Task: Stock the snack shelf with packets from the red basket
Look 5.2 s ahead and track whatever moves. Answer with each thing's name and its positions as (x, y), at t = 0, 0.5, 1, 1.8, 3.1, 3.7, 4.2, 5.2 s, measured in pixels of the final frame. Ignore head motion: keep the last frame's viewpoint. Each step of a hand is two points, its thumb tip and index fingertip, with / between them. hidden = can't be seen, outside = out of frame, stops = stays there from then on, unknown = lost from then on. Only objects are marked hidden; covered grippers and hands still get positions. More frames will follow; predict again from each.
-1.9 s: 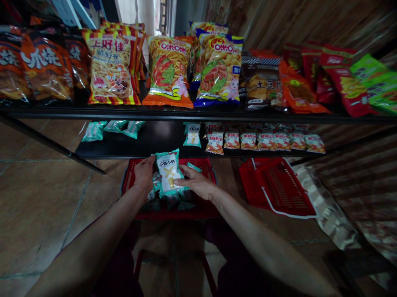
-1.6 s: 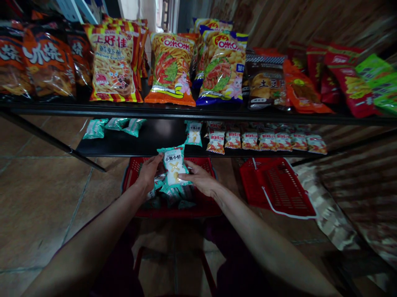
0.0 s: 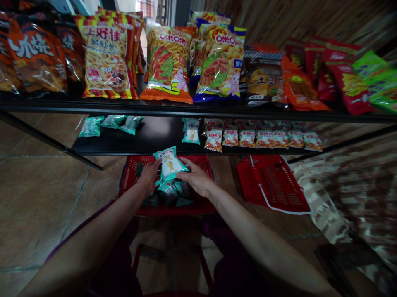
teal and white snack packet: (170, 164) (165, 157) (166, 159) (165, 163) (169, 159) (169, 156) (179, 168) (181, 162)
left hand: (163, 158)/(163, 161) (164, 151)/(171, 155) (159, 152)/(170, 151) (152, 148)/(156, 152) (165, 154)/(168, 154) (169, 162)/(167, 159) (175, 169)/(175, 165) (177, 176)/(176, 169)
right hand: (177, 175)/(179, 157) (179, 178)/(165, 160) (177, 165)/(182, 168) (174, 176)/(183, 176) (174, 175)/(183, 173) (181, 171)/(182, 164) (186, 155)/(188, 156) (191, 152)/(192, 156)

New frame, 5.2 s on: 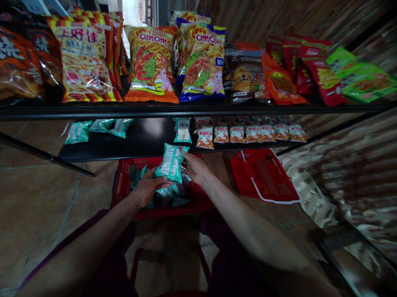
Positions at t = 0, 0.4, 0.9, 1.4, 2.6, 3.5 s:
teal and white snack packet: (172, 163) (172, 162) (174, 160) (165, 158) (160, 163) (154, 163)
left hand: (169, 177)/(167, 170) (168, 176)/(167, 170) (170, 174)/(168, 170) (163, 172)/(162, 165) unknown
right hand: (181, 152)/(183, 155) (178, 153)/(178, 155) (181, 152)/(180, 153) (177, 157)/(182, 151) (168, 167)/(169, 164) (158, 174)/(162, 170)

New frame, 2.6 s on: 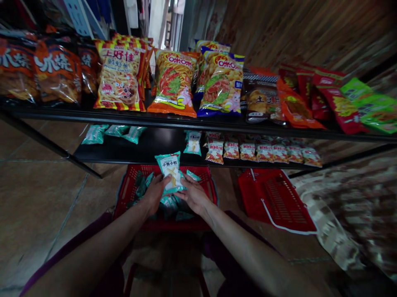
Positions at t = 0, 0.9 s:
right hand: (179, 177)/(180, 175) (168, 184)/(172, 180)

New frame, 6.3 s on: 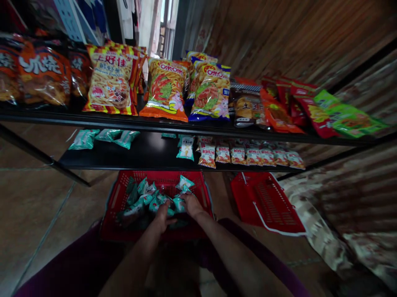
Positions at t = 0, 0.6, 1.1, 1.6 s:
teal and white snack packet: (170, 205) (176, 189) (179, 183) (171, 197)
left hand: (170, 199)/(172, 201) (175, 196)/(168, 181) (165, 185)/(163, 178) (162, 181)/(161, 182)
right hand: (182, 204)/(178, 202) (193, 180)/(189, 179) (184, 178)/(181, 174) (180, 179)/(175, 180)

